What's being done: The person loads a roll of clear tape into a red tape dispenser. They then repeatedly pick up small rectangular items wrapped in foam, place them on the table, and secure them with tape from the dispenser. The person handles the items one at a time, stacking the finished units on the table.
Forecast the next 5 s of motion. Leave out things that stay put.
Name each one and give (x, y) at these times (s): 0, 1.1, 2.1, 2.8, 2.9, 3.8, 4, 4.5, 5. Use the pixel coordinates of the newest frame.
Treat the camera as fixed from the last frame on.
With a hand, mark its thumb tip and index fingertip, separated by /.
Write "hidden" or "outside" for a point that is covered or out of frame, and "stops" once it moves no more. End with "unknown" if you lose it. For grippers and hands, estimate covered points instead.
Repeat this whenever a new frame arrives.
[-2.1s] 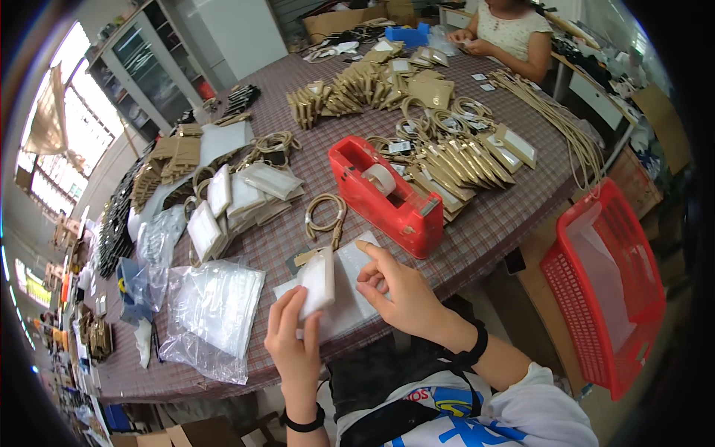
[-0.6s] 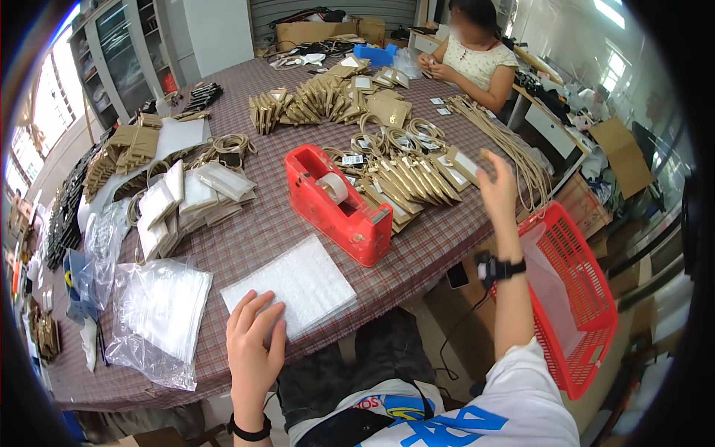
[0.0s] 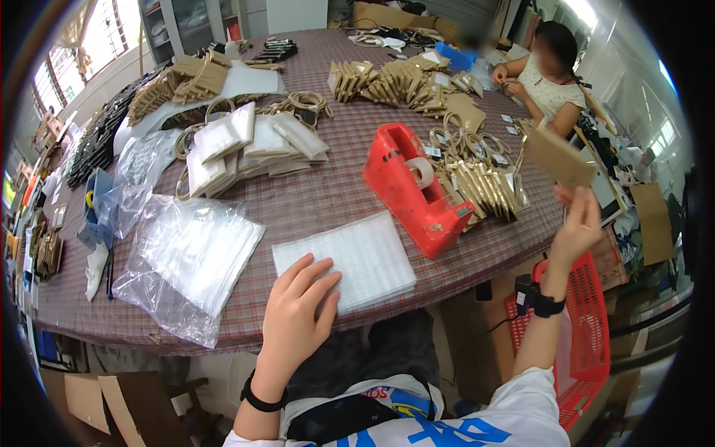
tan card holder with lanyard: (557, 159) (347, 270) stops
white foam wrapping sheet: (346, 264) (346, 264) (378, 249) (348, 266) (347, 265) (339, 270) (334, 270) (335, 270) (341, 264)
left hand: (332, 294)/(335, 278) (321, 265)/(312, 256) (351, 306)/(320, 238) (349, 307)/(318, 238) (341, 297)/(302, 241) (304, 286)/(288, 282) (304, 290)/(277, 276) (294, 292)/(281, 289) (317, 285)/(313, 287)
right hand: (577, 187)/(568, 179) (379, 302)/(364, 278) (390, 272)/(397, 266) (369, 291)/(356, 263) (366, 291)/(354, 261) (362, 290)/(353, 262) unknown

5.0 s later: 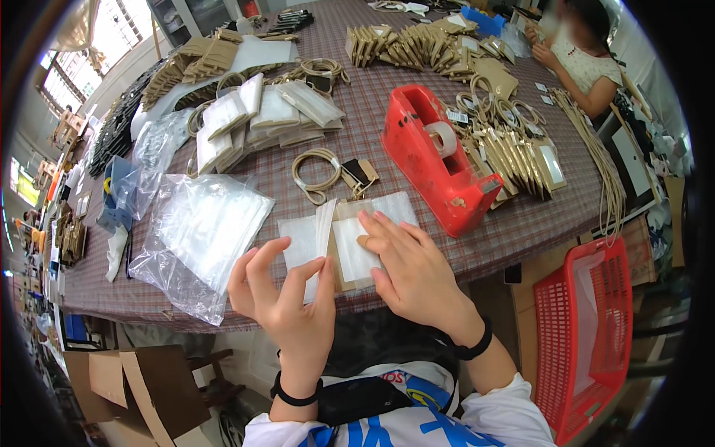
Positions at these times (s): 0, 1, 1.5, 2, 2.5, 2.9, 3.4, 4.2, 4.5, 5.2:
white foam wrapping sheet: (344, 242) (357, 245) stops
left hand: (323, 264)/(318, 266) (363, 277)/(335, 222) (363, 272)/(337, 220) (366, 273)/(338, 220) (365, 273)/(337, 221) (363, 272)/(336, 219) (362, 272)/(337, 220) (375, 276)/(362, 242) (376, 275)/(365, 239) (377, 276)/(339, 213)
right hand: (376, 271)/(366, 240) (444, 252)/(429, 222) (482, 174)/(474, 177) (516, 187)/(517, 178) (505, 206)/(519, 167) (486, 173)/(507, 103) (515, 203)/(532, 129) (348, 211)/(297, 164) (363, 206)/(325, 143) (393, 236)/(372, 162)

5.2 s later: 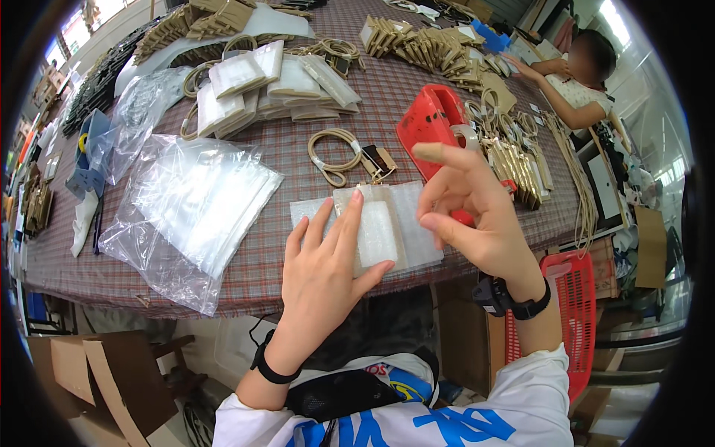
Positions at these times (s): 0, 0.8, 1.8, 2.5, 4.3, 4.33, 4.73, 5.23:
tan card holder with lanyard: (372, 230) (371, 231) (340, 183) (264, 58) (247, 67) stops
white foam wrapping sheet: (372, 230) (371, 231) (340, 183) (264, 58) (247, 67) stops
tan card holder with lanyard and barcode tag: (542, 170) (542, 170) (542, 170) (542, 170) (376, 215) (374, 217) (370, 234) (360, 248)
left hand: (383, 266)/(356, 197) (380, 275)/(336, 189) (306, 196)/(322, 115) (254, 87)/(263, 56) (342, 250)/(336, 223) (338, 246)/(330, 215) (328, 232)/(344, 198) (326, 232)/(334, 218)
right hand: (423, 224)/(413, 149) (397, 247)/(406, 172) (401, 234)/(419, 174) (382, 241)/(409, 179) (400, 241)/(419, 186) (394, 250)/(414, 196) (378, 257)/(400, 209) (375, 260)/(391, 217)

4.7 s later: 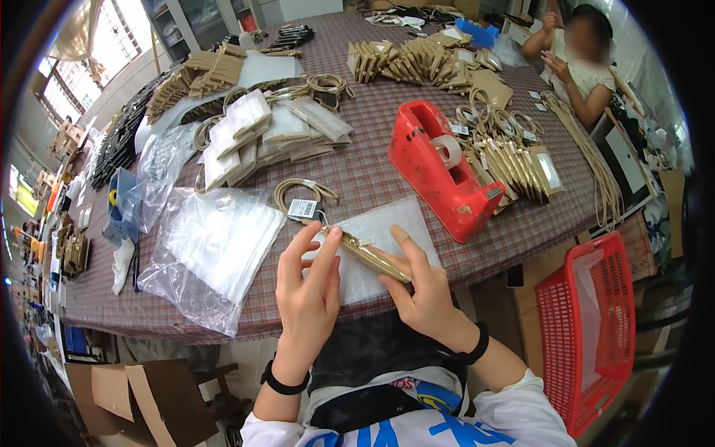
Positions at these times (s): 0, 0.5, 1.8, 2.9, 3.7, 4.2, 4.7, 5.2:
tan card holder with lanyard and barcode tag: (371, 256) (363, 270) (370, 254) (369, 259) (359, 263) (368, 258) stops
white foam wrapping sheet: (371, 240) (371, 240) (371, 240) (371, 240) (371, 240) (371, 240) (405, 240) (399, 233)
left hand: (331, 258)/(337, 227) (327, 258)/(330, 246) (344, 261)/(337, 236) (346, 243)/(341, 237) (346, 266)/(311, 232) (339, 263)/(332, 229) (376, 297)/(344, 225) (373, 299)/(338, 222)
right hand: (380, 276)/(392, 229) (379, 280)/(384, 238) (377, 272)/(391, 228) (376, 272)/(388, 229) (384, 273)/(393, 236) (380, 290)/(376, 256) (416, 260)/(424, 218) (407, 248)/(428, 198)

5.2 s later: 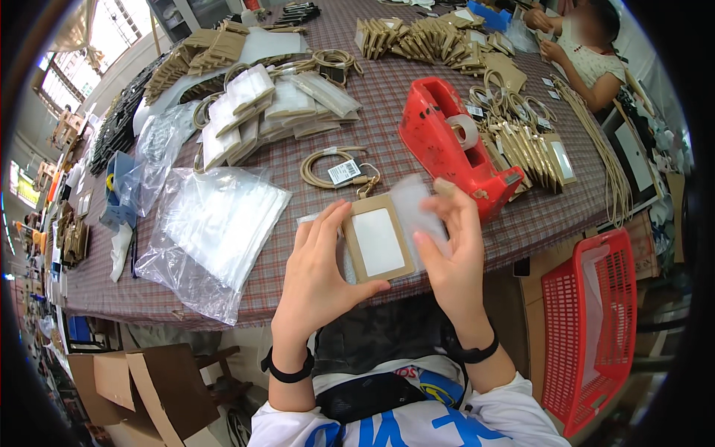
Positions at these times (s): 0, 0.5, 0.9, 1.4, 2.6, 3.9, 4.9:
white foam wrapping sheet: (413, 218) (409, 224) (381, 241) (364, 245) (366, 244) (375, 242) (377, 242)
left hand: (380, 286)/(346, 204) (378, 290)/(348, 206) (379, 289)/(350, 207) (328, 278)/(302, 258) (391, 287)/(332, 220) (376, 265)/(349, 221) (397, 267)/(349, 212)
right hand: (418, 234)/(442, 181) (424, 244)/(441, 197) (406, 262)/(396, 218) (398, 264)/(388, 217) (397, 266)/(385, 220) (399, 261)/(392, 213) (375, 209)/(356, 161)

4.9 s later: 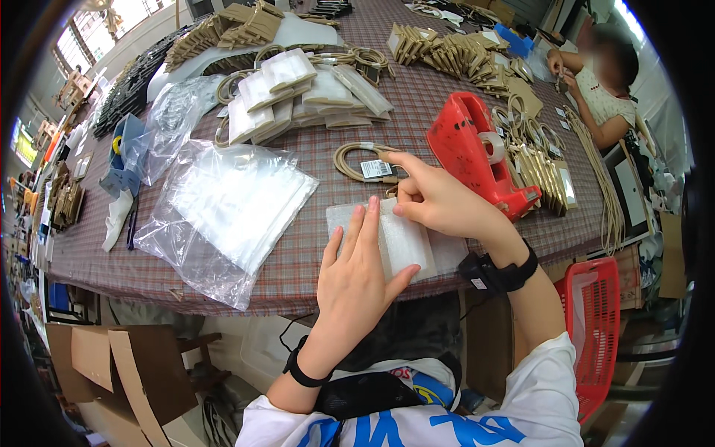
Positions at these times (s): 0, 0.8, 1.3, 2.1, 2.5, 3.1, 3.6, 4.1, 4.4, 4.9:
left hand: (413, 267)/(375, 207) (405, 264)/(389, 212) (399, 264)/(386, 211) (403, 264)/(386, 212) (399, 262)/(385, 210) (405, 265)/(386, 208) (410, 274)/(365, 188) (411, 270)/(358, 187) (418, 279)/(371, 189) (407, 285)/(399, 226)
right hand: (400, 208)/(385, 159) (528, 188)/(516, 187) (525, 207)/(528, 207) (534, 215)/(548, 181) (522, 183)/(546, 123) (541, 213)/(574, 157) (418, 253)/(393, 174) (411, 253)/(381, 172) (433, 251)/(436, 152) (425, 222)/(465, 161)

